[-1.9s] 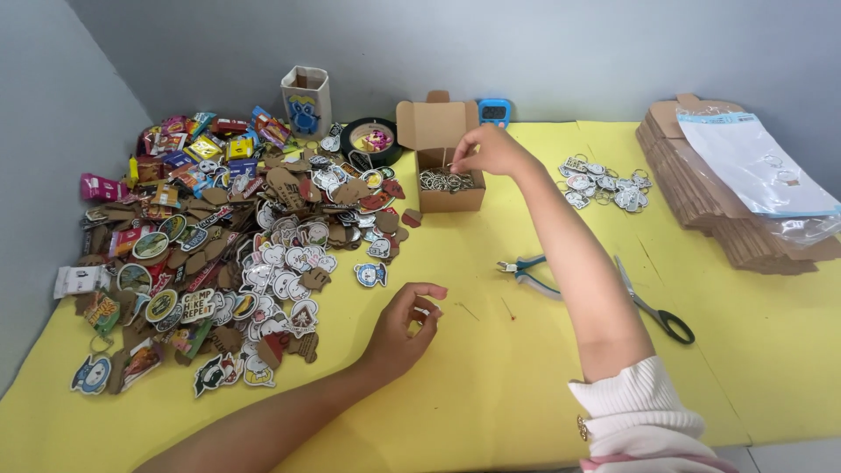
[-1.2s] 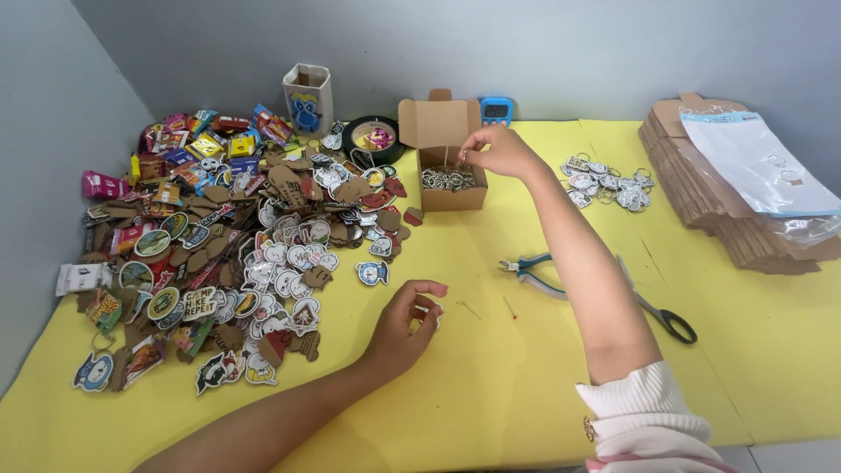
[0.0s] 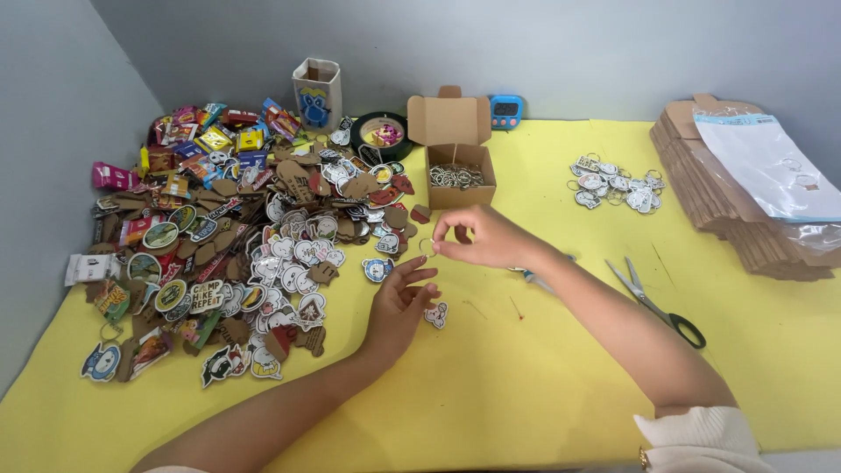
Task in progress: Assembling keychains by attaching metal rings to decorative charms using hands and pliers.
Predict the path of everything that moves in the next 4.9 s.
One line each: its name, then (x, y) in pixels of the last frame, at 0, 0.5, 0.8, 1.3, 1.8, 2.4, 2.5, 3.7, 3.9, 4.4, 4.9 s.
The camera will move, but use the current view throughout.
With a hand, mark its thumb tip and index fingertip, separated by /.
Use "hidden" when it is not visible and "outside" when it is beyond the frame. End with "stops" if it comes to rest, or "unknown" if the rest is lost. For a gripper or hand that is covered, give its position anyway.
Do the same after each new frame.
silver metal key ring: (427, 247) (439, 269) (442, 270) hidden hidden hidden hidden hidden hidden hidden hidden
silver metal key ring: hidden hidden hidden hidden hidden (458, 172) (460, 179) (465, 310) (475, 320) (481, 332) (480, 328)
left hand: (433, 287)/(424, 263) (435, 290)/(439, 284) (434, 289)/(439, 285) (436, 293)/(440, 287) (440, 295)/(442, 289) (436, 292)/(440, 285) (436, 291)/(439, 284) (456, 309)/(458, 301) (466, 319)/(467, 313) (469, 333)/(469, 328) (468, 331)/(468, 326)
right hand: (435, 246)/(437, 248) (453, 271)/(453, 275) (456, 269)/(454, 274) (476, 171)/(483, 171) (445, 172)/(446, 173) (456, 168)/(459, 164) (461, 175)/(463, 170) (478, 312)/(472, 304) (485, 312)/(475, 299) (477, 321)/(471, 323) (476, 321)/(474, 317)

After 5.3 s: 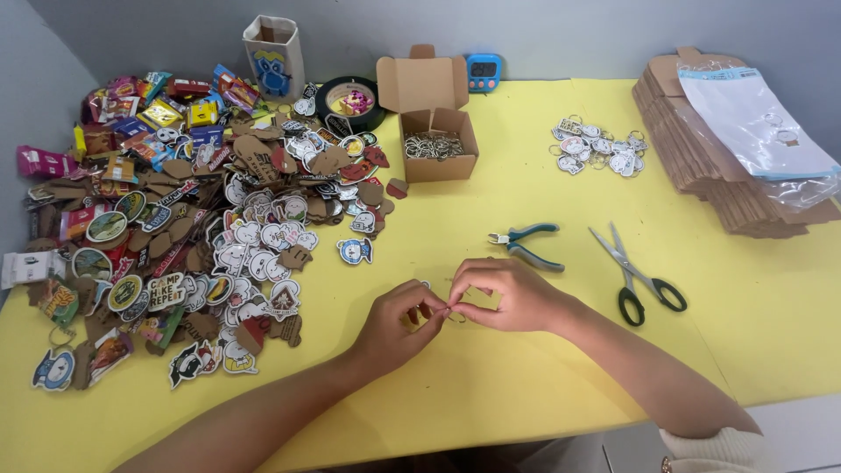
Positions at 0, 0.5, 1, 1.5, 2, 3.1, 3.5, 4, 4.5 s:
teal and grey pliers: (519, 242) (519, 242) (518, 242) (504, 261) (468, 295) (468, 293) (468, 298) (468, 299) (483, 294)
silver metal key ring: (455, 315) (447, 311) (443, 309) (440, 305) (439, 303) (437, 309) (435, 310) (432, 314) (425, 320)
left hand: (444, 316)/(444, 313) (440, 315)/(430, 319) (432, 310)/(421, 316) (430, 307)/(419, 313) (430, 307)/(420, 316) (431, 302)/(440, 311) (430, 303)/(438, 310) (431, 304)/(436, 314) (436, 310)/(434, 315)
right hand: (455, 305)/(454, 304) (453, 305)/(450, 303) (526, 280)/(534, 223) (498, 281)/(496, 246) (460, 318)/(469, 280) (455, 312)/(465, 276) (455, 316)/(463, 280) (455, 319)/(460, 283) (454, 322)/(462, 289)

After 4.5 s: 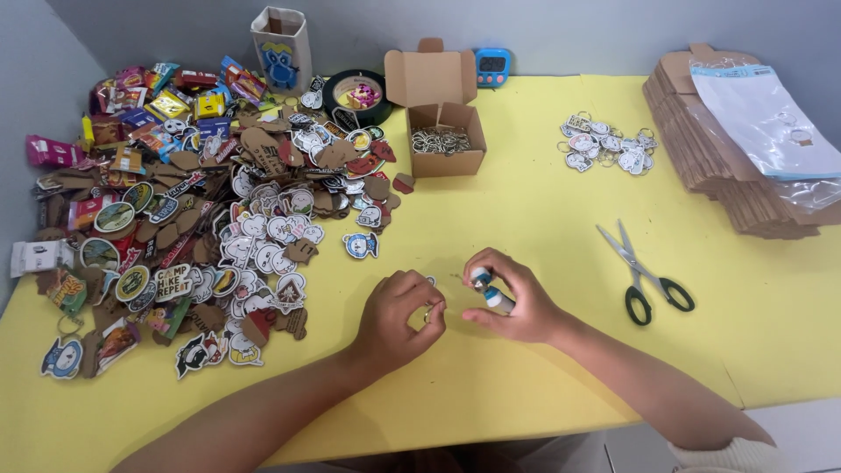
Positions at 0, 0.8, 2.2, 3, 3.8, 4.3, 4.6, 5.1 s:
teal and grey pliers: (489, 289) (475, 312) (477, 306) (469, 298) (472, 301) (477, 301) (482, 302) (523, 222)
silver metal key ring: (430, 314) (448, 317) (445, 316) (423, 307) (419, 313) (421, 317) (423, 320) hidden
left hand: (440, 304)/(439, 309) (446, 312)/(444, 313) (449, 317)/(449, 318) (431, 302)/(427, 312) (433, 309)/(429, 322) (438, 309)/(434, 325) (439, 311)/(438, 328) (429, 300)/(428, 316)
right hand: (459, 317)/(467, 284) (461, 313)/(460, 301) (462, 313)/(460, 302) (451, 323)/(459, 285) (454, 322)/(461, 284) (461, 323)/(466, 282) (467, 320)/(476, 281) (514, 241)/(527, 204)

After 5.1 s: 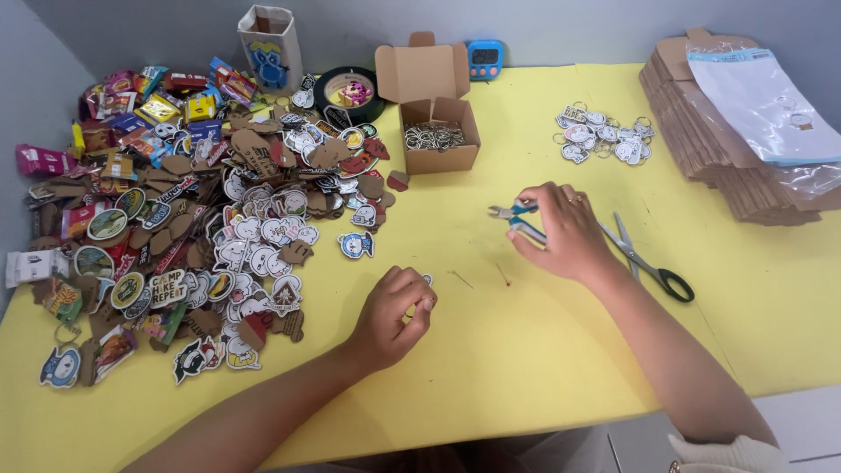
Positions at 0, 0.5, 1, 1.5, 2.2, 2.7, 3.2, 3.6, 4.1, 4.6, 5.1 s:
teal and grey pliers: (519, 218) (533, 216) (542, 220) stops
white cartoon charm: (426, 280) (426, 280) (422, 293) (447, 285) (452, 286) (476, 291) (491, 298) (494, 303) (492, 312) (496, 303) (497, 304)
silver metal key ring: hidden hidden hidden hidden hidden (435, 290) (440, 296) (443, 302) (447, 307) (450, 303) (447, 299)
left hand: (426, 299)/(425, 316) (398, 268)/(406, 283) (408, 271)/(414, 282) (418, 279)/(422, 281) (428, 284)/(431, 284) (431, 289)/(437, 293) (439, 297)/(441, 301) (440, 301)/(443, 304) (442, 307)/(445, 309) (447, 304)/(454, 296) (443, 298)/(443, 303)
right hand: (511, 236)/(523, 199) (535, 218)/(536, 196) (422, 308)/(430, 275) (452, 291)/(439, 257) (458, 292)/(444, 262) (470, 290)/(453, 285) (450, 294)/(450, 290) (453, 300)/(451, 295) (456, 302)/(454, 302) (457, 293)/(458, 298) (456, 305)/(453, 296)

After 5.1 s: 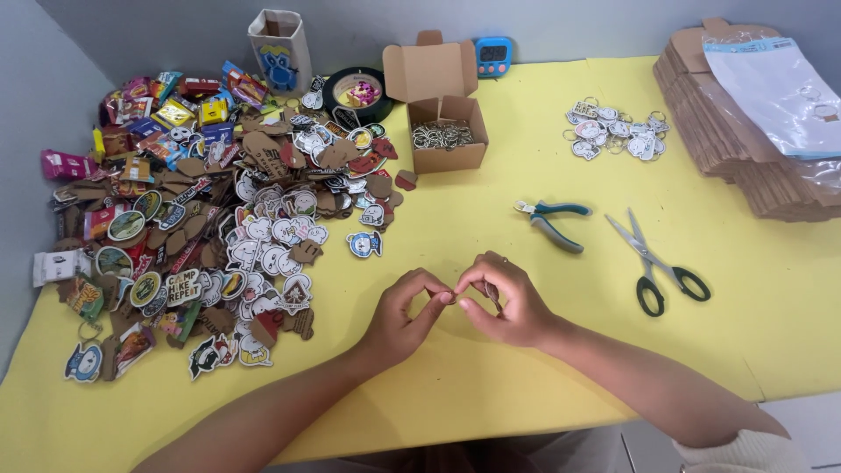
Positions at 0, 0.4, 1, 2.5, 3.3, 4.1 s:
white cartoon charm: (498, 301) (478, 275) (474, 293) (462, 290) stops
right hand: (461, 302)/(458, 293) (479, 285)/(446, 256) (456, 300)/(448, 288) (466, 291)/(459, 266) (463, 295)/(460, 277) (462, 296)/(461, 278)

